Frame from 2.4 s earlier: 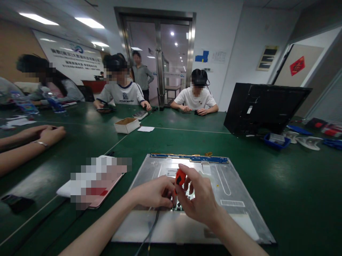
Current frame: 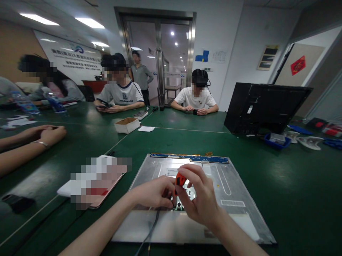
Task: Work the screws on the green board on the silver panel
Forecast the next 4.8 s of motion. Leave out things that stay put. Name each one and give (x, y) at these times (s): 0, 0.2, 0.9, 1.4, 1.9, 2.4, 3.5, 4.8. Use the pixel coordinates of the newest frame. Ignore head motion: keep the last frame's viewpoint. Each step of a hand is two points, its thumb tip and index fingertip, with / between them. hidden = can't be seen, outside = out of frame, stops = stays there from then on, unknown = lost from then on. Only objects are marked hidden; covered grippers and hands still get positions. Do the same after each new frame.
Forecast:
right hand: (180, 189)/(177, 172) (181, 189)/(175, 171) (177, 190)/(180, 173) (183, 185)/(177, 169) (181, 185)/(178, 171) (180, 187)/(184, 173) (179, 189)/(186, 173) (181, 186)/(186, 170)

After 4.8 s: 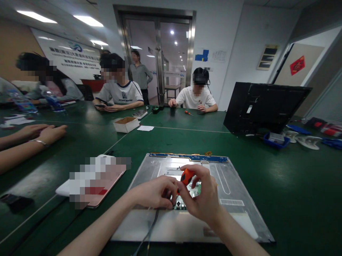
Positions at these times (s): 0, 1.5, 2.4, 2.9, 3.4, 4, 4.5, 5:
orange and black screwdriver: (184, 181) (178, 183) (176, 184) (177, 183) (178, 183) (178, 183) (179, 182) (181, 182)
right hand: (180, 185)/(185, 169) (178, 186)/(177, 171) (181, 186)/(176, 168) (181, 184)/(176, 166) (178, 187)/(179, 170) (179, 187)/(178, 168) (178, 186)/(179, 171) (179, 188)/(181, 172)

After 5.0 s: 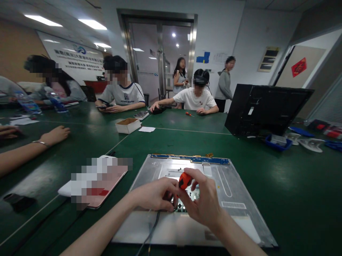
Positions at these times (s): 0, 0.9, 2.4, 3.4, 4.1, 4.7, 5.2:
orange and black screwdriver: (183, 184) (184, 185) (221, 169) (221, 167) (221, 167) stops
left hand: (173, 213)/(177, 207) (172, 212)/(180, 205) (175, 170)/(175, 170) (198, 177)/(201, 179) (202, 182)/(206, 187) (202, 183)/(206, 187) (204, 185)/(208, 187)
right hand: (181, 190)/(183, 173) (179, 191)/(185, 174) (221, 156)/(219, 158) (226, 154)/(225, 156) (226, 154)/(225, 156) stops

